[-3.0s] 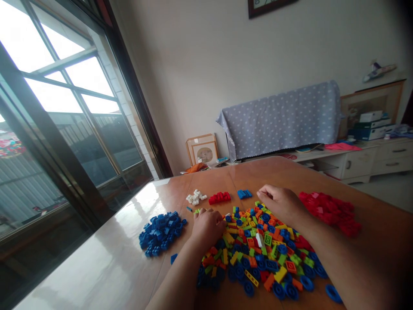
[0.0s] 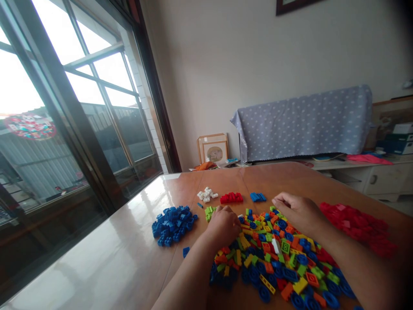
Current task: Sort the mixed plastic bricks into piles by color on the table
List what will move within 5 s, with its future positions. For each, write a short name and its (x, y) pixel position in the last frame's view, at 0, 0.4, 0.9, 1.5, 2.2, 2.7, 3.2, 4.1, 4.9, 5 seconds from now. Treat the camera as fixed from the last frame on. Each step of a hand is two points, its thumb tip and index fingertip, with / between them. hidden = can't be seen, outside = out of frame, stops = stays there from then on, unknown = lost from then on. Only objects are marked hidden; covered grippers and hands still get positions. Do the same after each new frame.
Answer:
right hand: (274, 202)/(278, 209) (274, 201)/(278, 208) (275, 201)/(278, 208) (276, 201)/(279, 208) (276, 200)/(278, 207) (277, 199)/(279, 207) (276, 200)/(279, 207) (262, 237)/(259, 235) (256, 233)/(253, 235) (258, 235)/(254, 237)

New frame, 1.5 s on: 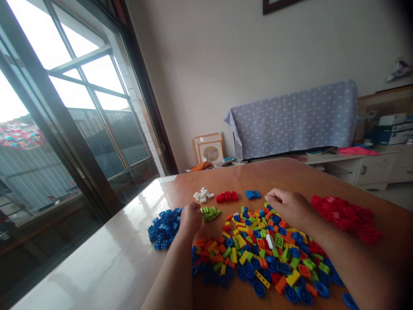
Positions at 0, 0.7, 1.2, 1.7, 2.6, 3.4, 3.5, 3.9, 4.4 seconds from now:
left hand: (199, 212)/(202, 210) (196, 208)/(196, 204) unknown
right hand: (268, 198)/(272, 205) (269, 197)/(271, 204) (269, 196)/(272, 204) (269, 197)/(272, 204) (257, 234)/(253, 232) (251, 231)/(248, 233) (252, 232)/(249, 234) (256, 230)/(251, 231) (258, 238)/(255, 243)

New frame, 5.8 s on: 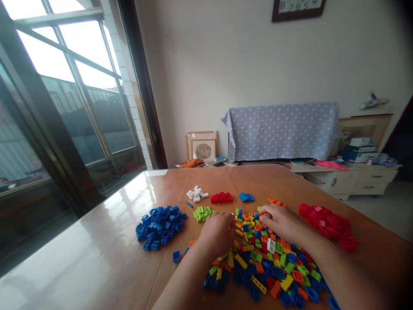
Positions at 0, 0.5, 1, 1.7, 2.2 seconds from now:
left hand: (231, 229)/(233, 229) (183, 208)/(184, 206) (180, 208)/(182, 205) (199, 207)/(201, 204) (228, 221)/(230, 220)

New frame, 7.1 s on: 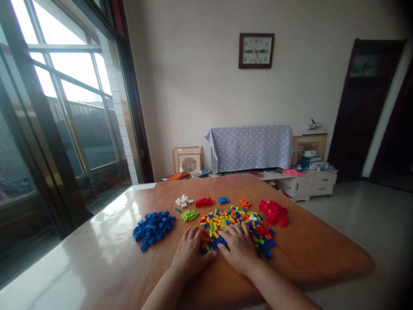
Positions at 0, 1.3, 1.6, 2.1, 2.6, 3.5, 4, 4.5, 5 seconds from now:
left hand: (214, 253)/(205, 229) (211, 252)/(208, 238) (207, 248)/(209, 238) (208, 245)/(209, 238) (205, 243)/(205, 228) (206, 242)/(204, 227) (192, 230)/(191, 223) (176, 231)/(178, 226) (198, 258)/(188, 233)
right hand: (221, 244)/(218, 232) (223, 240)/(224, 238) stops

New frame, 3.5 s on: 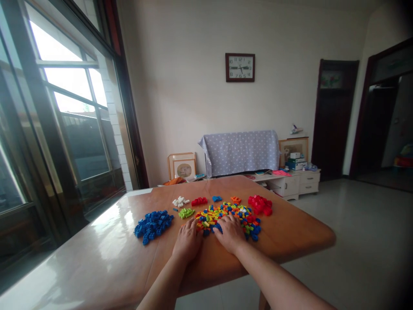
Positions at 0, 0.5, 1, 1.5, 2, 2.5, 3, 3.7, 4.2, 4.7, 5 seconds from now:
left hand: (201, 231)/(199, 220) (189, 222)/(188, 217) (175, 224)/(176, 221) (195, 245)/(185, 227) (193, 232)/(189, 222) (204, 226)/(195, 217) (190, 228)/(191, 229) (179, 227)/(180, 222) (178, 231)/(181, 226) (185, 230)/(184, 225) (187, 232)/(186, 225)

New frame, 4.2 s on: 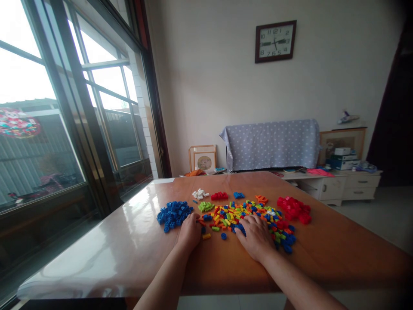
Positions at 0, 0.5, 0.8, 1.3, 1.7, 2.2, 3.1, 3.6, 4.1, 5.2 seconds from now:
left hand: (197, 223)/(200, 218) (203, 224)/(203, 218) (206, 226)/(205, 219) (209, 226)/(206, 216) (212, 223)/(206, 217) (207, 226)/(205, 223) (205, 223)/(204, 222) (204, 223)/(204, 221) (202, 213)/(203, 210) (206, 205)/(208, 204)

